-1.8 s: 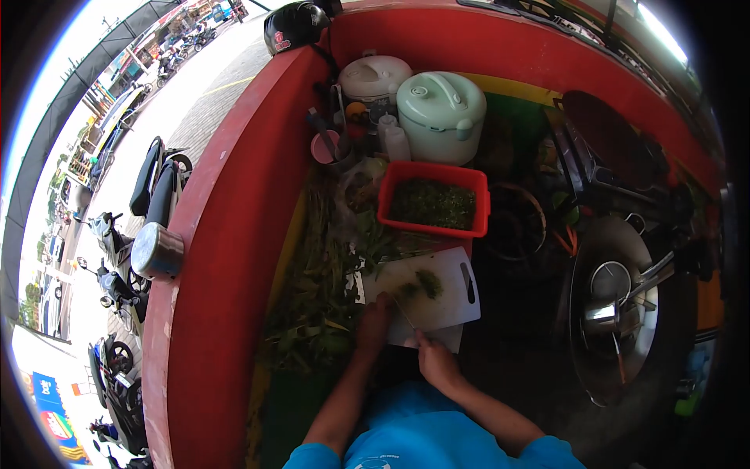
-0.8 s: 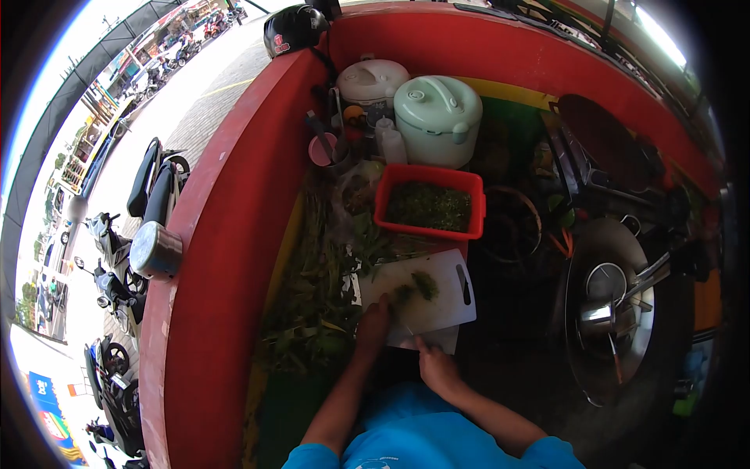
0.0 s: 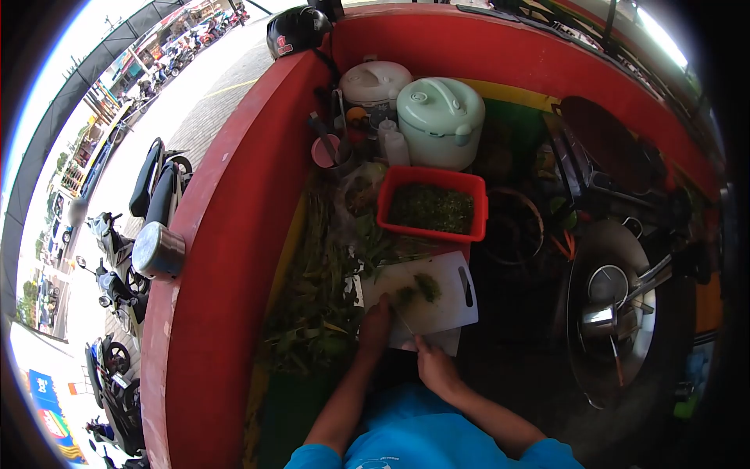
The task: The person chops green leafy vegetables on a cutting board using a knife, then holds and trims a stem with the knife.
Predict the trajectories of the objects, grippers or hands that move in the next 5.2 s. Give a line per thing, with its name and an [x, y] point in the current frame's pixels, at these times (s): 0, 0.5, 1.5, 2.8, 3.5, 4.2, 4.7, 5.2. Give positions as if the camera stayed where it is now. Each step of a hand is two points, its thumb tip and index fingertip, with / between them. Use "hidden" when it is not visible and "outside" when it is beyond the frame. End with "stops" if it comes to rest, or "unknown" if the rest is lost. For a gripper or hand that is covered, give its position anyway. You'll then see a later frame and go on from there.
kitchen knife: [405, 326] [404, 327] [401, 328] [399, 326] [396, 326] [413, 335] [428, 319] [424, 326]
left hand: [389, 306]/[385, 293] [384, 309]/[383, 297] [385, 308]/[381, 295] [383, 312]/[377, 296] [383, 309]/[374, 294] [380, 290]/[378, 283] [379, 268]/[380, 262] [376, 262]/[378, 259]
right hand: [421, 353]/[418, 332] [419, 355]/[417, 334] [418, 356]/[415, 335] [415, 355]/[410, 334] [415, 352]/[409, 333] [431, 357]/[431, 339] [443, 346]/[443, 329] [439, 347]/[438, 329]

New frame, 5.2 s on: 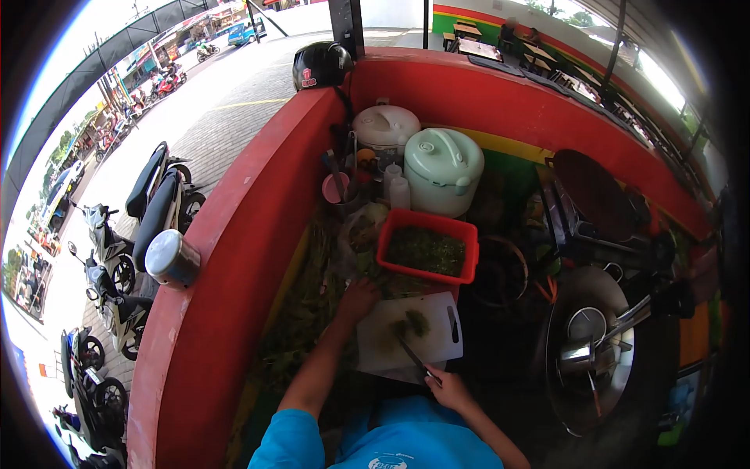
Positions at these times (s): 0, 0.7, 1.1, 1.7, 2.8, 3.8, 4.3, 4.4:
kitchen knife: [414, 356] [429, 343] [441, 342] [413, 356] [394, 363] [403, 292] [436, 307] [436, 309]
bunch of green leafy stems: [375, 281] [383, 291] [401, 286] [383, 300] [360, 340] [402, 335] [373, 289] [376, 289]
left hand: [374, 296]/[375, 293] [383, 296]/[383, 290] [403, 292]/[402, 288] [382, 302]/[383, 301] [360, 322]/[373, 325] [404, 331]/[410, 335] [388, 296]/[384, 291] [389, 291]/[382, 278]
right hand: [427, 376]/[426, 361] [444, 364]/[442, 349] [461, 362]/[456, 351] [430, 367]/[422, 356] [419, 379]/[418, 367] [413, 327]/[413, 331] [445, 345]/[446, 348] [446, 345]/[446, 349]

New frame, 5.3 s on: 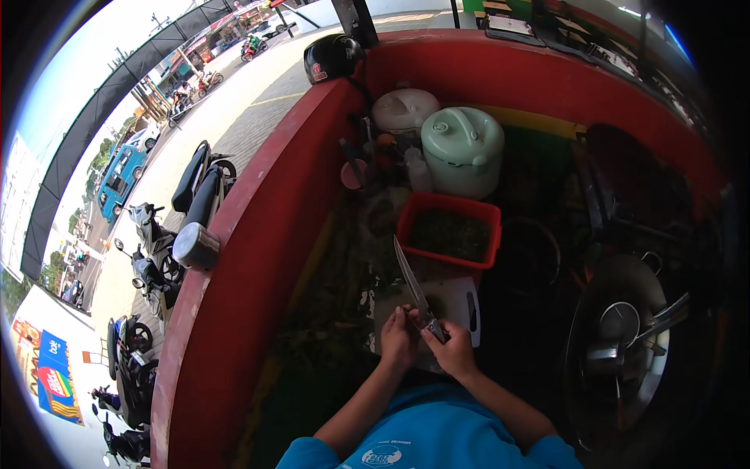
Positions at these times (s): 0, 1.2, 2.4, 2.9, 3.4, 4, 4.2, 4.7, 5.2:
kitchen knife: [415, 290] [419, 282] [462, 265] [464, 281] [441, 311] [446, 302] [440, 307] [424, 320] [426, 320]
bunch of green leafy stems: [408, 317] [423, 335] [447, 327] [441, 348] [433, 367] [441, 357] [436, 358] [426, 363] [427, 366]
left hand: [397, 305]/[408, 304] [418, 329]/[426, 314] [450, 326]/[450, 319] [443, 339]/[445, 338] [441, 355]/[449, 348] [444, 357]/[446, 345] [433, 360]/[439, 353] [418, 361]/[423, 358] [415, 368]/[420, 365]
right hand: [424, 329]/[428, 330] [425, 336]/[445, 329] [455, 319]/[469, 319] [452, 337]/[463, 332] [449, 355]/[443, 348] [451, 346]/[448, 342] [446, 349]/[443, 346] [434, 363]/[432, 356] [439, 355]/[439, 354]

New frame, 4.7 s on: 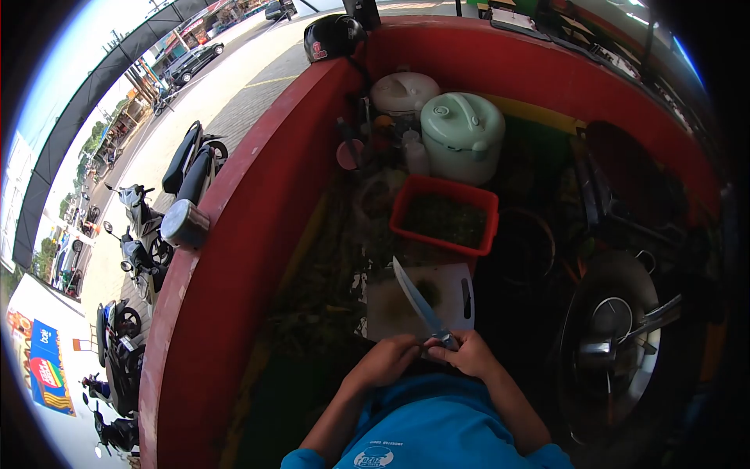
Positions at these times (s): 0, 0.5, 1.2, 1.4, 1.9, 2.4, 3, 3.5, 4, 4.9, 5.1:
kitchen knife: [421, 305] [423, 305] [445, 287] [444, 303] [410, 328] [439, 322] [429, 324] [426, 321] stops
bunch of green leafy stems: [422, 349] [423, 353] [435, 339] [401, 333] [381, 314] [408, 300] stops
left hand: [414, 347]/[419, 344] [410, 354]/[415, 352] [436, 340]/[438, 328] [407, 330]/[408, 323] [387, 309]/[388, 307] [411, 298]/[410, 295] [410, 302]/[409, 295] stops
right hand: [431, 349]/[428, 342] [436, 341]/[435, 340] [446, 328]/[446, 331] [451, 332]/[450, 336] [423, 344]/[427, 349] [450, 346]/[454, 347] [439, 359]/[446, 336] [440, 354]/[442, 331] [437, 359]/[442, 339] [436, 358]/[437, 339] [439, 355]/[437, 331]

